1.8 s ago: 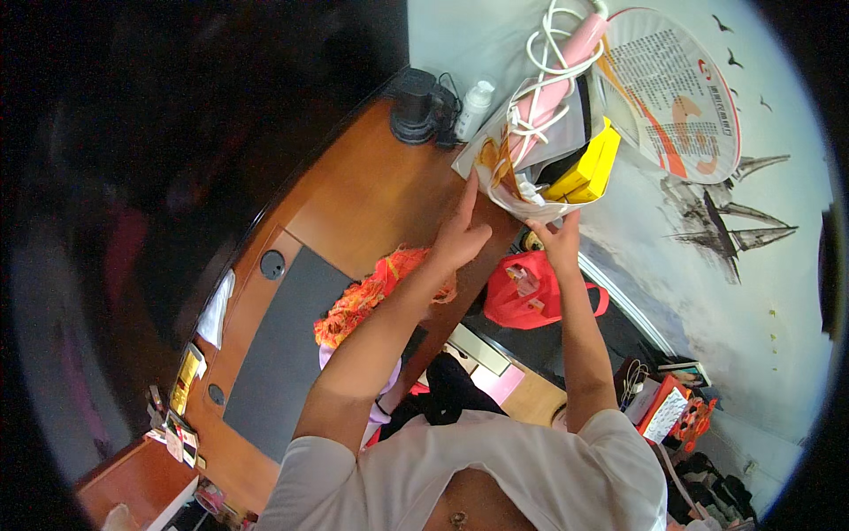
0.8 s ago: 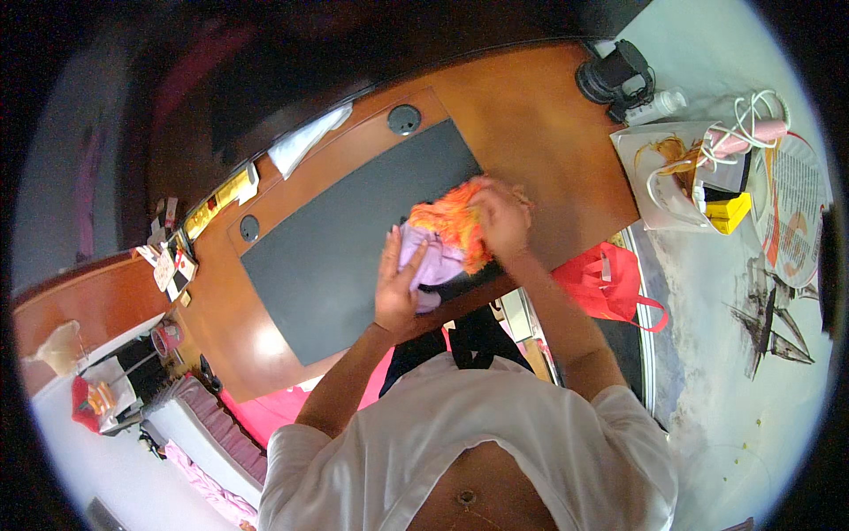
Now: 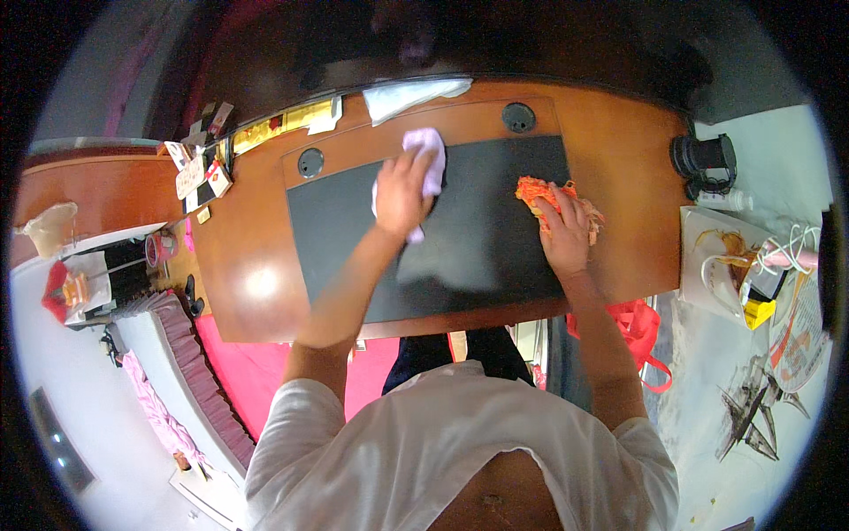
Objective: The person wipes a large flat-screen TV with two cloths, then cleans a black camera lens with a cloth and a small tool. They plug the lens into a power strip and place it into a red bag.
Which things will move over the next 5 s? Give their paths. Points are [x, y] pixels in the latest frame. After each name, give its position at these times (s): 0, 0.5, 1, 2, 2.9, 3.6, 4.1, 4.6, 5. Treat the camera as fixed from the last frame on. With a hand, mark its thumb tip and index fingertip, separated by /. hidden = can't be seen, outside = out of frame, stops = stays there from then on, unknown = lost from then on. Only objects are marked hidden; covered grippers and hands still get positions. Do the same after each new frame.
light purple cloth: [414, 173] [391, 183] [394, 205] [556, 201] [547, 206] [555, 108] outside [475, 6] hidden
orange knitted cloth: [556, 207] [621, 127] [477, 199] [691, 213] [660, 124] [658, 88] [720, 57] [626, 32] outside
left hand: [426, 188]/[431, 152] [401, 216]/[404, 176] [407, 237]/[411, 199] [506, 214]/[527, 185] [505, 245]/[530, 216] [491, 155]/[512, 119] [471, 27]/outside [444, 69]/[468, 38] outside
right hand: [543, 226]/[540, 198] [610, 120]/[630, 112] [462, 229]/[454, 209] [653, 213]/[667, 193] [604, 119]/[607, 103] [591, 81]/[621, 80] [703, 63]/[731, 69] [591, 53]/[600, 33] outside

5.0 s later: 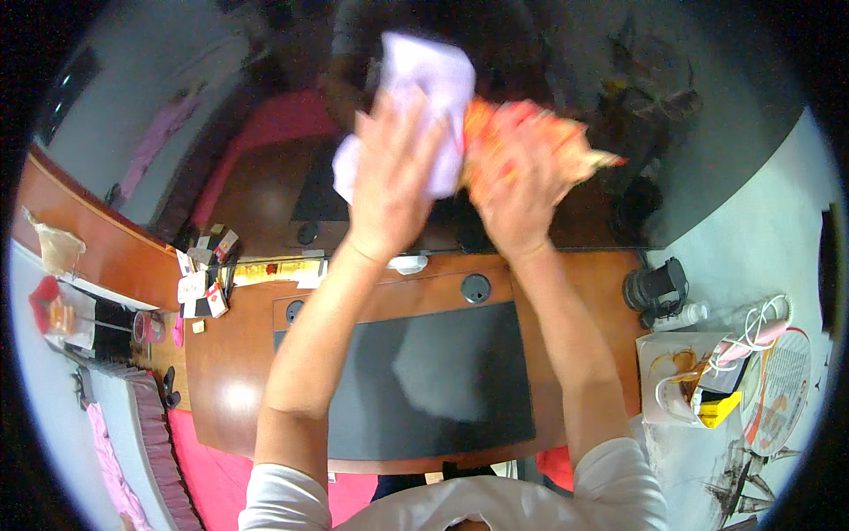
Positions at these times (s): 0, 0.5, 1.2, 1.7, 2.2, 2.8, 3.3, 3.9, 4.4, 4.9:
light purple cloth: [411, 113] [275, 104] [158, 135] [214, 183] [227, 143] [168, 96] hidden hidden hidden [79, 174]
orange knitted cloth: [528, 149] [589, 81] outside [437, 107] [302, 127] [226, 37] hidden hidden hidden [101, 148]
left hand: [418, 168]/[440, 122] [295, 153]/[290, 95] [186, 158]/[154, 115] [226, 209]/[220, 175] [240, 180]/[239, 132] [188, 144]/[170, 94] unknown
right hand: [486, 171]/[494, 140] [574, 111]/[593, 62] [485, 33]/outside [441, 129]/[419, 90] [296, 161]/[273, 149] [226, 79]/[201, 62] unknown

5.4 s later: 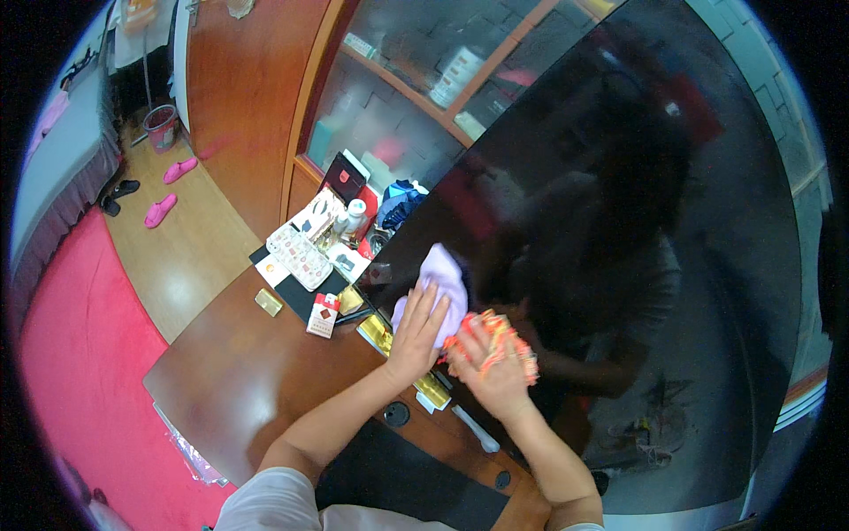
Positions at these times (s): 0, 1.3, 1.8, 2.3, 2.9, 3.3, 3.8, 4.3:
light purple cloth: [435, 295] [388, 317] [420, 356] [539, 341] [674, 250] [613, 341] [763, 356] [738, 453]
orange knitted cloth: [494, 349] [455, 368] [482, 395] [678, 366] [717, 373] [654, 401] [764, 386] [738, 464]
left hand: [439, 330]/[447, 293] [390, 329]/[368, 297] [434, 377]/[420, 341] [521, 374]/[550, 342] [662, 267]/[720, 248] [601, 362]/[637, 352] [763, 351]/[791, 344] [740, 452]/[752, 454]
right hand: [465, 364]/[456, 345] [441, 382]/[427, 361] [464, 405]/[455, 390] [659, 375]/[676, 361] [698, 381]/[726, 369] [637, 405]/[650, 391] [759, 385]/[775, 383] [737, 463]/[749, 463]

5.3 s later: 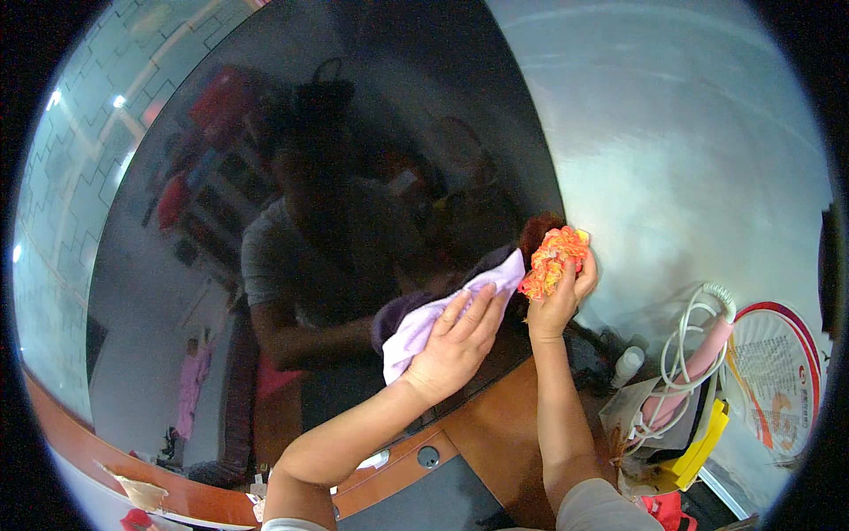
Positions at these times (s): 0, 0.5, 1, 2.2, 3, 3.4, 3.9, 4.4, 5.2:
light purple cloth: [448, 313] [264, 145] [434, 308] [421, 402] [427, 300] [440, 384] [441, 407] [449, 402] [509, 335]
orange knitted cloth: [554, 262] [447, 53] [525, 180] [521, 348] [512, 252] [515, 348] [524, 357] [529, 350] [515, 415]
left hand: [480, 340]/[499, 301] [309, 118]/[339, 56] [471, 331]/[485, 293] [433, 424]/[452, 402] [439, 323]/[458, 294] [461, 400]/[476, 378] [452, 426]/[467, 406] [464, 419]/[478, 398] [539, 346]/[551, 324]
right hand: [547, 264]/[568, 248] [466, 45]/[442, 11] [530, 182]/[532, 151] [512, 359]/[537, 342] [525, 251]/[535, 220] [493, 358]/[515, 344] [516, 359]/[535, 345] [519, 358]/[539, 344] [518, 421]/[532, 398]

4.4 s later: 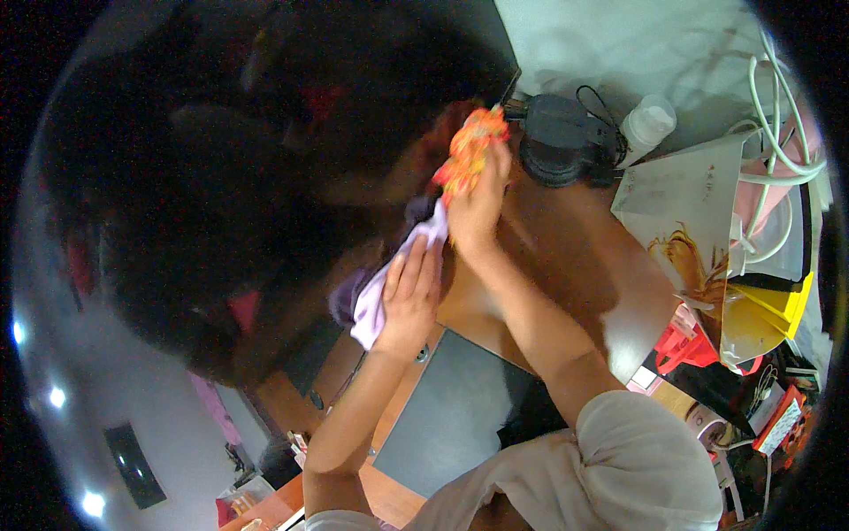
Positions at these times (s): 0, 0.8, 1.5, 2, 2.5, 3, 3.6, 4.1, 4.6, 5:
light purple cloth: [398, 272] [431, 138] [405, 308] [453, 309] [346, 305] [307, 161] [149, 328] [325, 374] [118, 448] [216, 443]
orange knitted cloth: [472, 151] [496, 248] [556, 272] [574, 276] stops
left hand: [430, 285]/[433, 248] [485, 138]/[489, 100] [403, 349]/[408, 302] [455, 364]/[422, 303] [334, 413]/[306, 391] [326, 401]/[300, 372] [295, 414]/[263, 406] [355, 428]/[314, 412] [183, 474]/[147, 477] [259, 456]/[232, 460]
right hand: [462, 168]/[483, 136] [503, 258]/[509, 218] [538, 326]/[532, 274] [462, 315]/[456, 257] [339, 343]/[319, 337] [288, 179]/[285, 108] [193, 338]/[127, 334] [345, 387]/[325, 395] [144, 441]/[132, 452] [238, 443]/[230, 463]

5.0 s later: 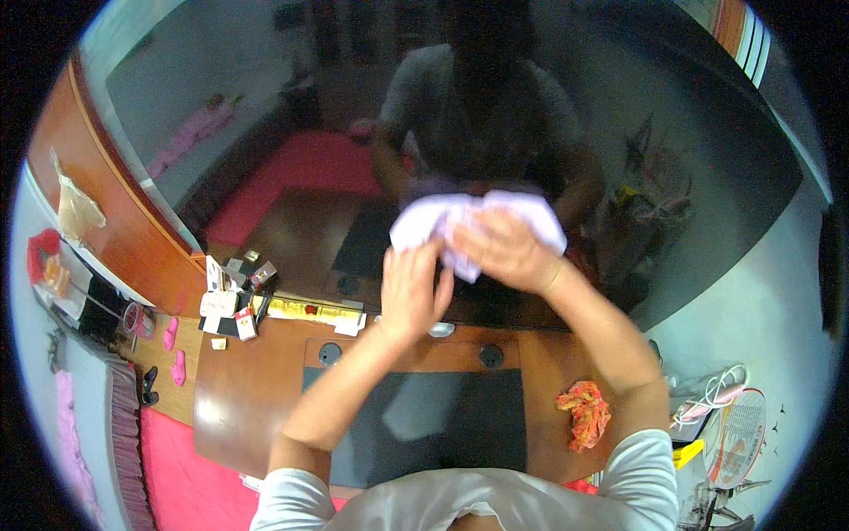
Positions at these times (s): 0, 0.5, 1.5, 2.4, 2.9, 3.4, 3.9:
light purple cloth: [475, 228] [453, 206] [374, 208] outside outside [134, 56] [161, 168]
left hand: [443, 270]/[440, 240] [420, 236]/[430, 205] [355, 254]/[338, 219] outside outside [111, 82]/[112, 77] [165, 201]/[159, 186]
right hand: [477, 252]/[452, 242] [461, 239]/[440, 224] [388, 237]/[356, 224] outside outside [119, 79]/[98, 76] [162, 189]/[145, 184]

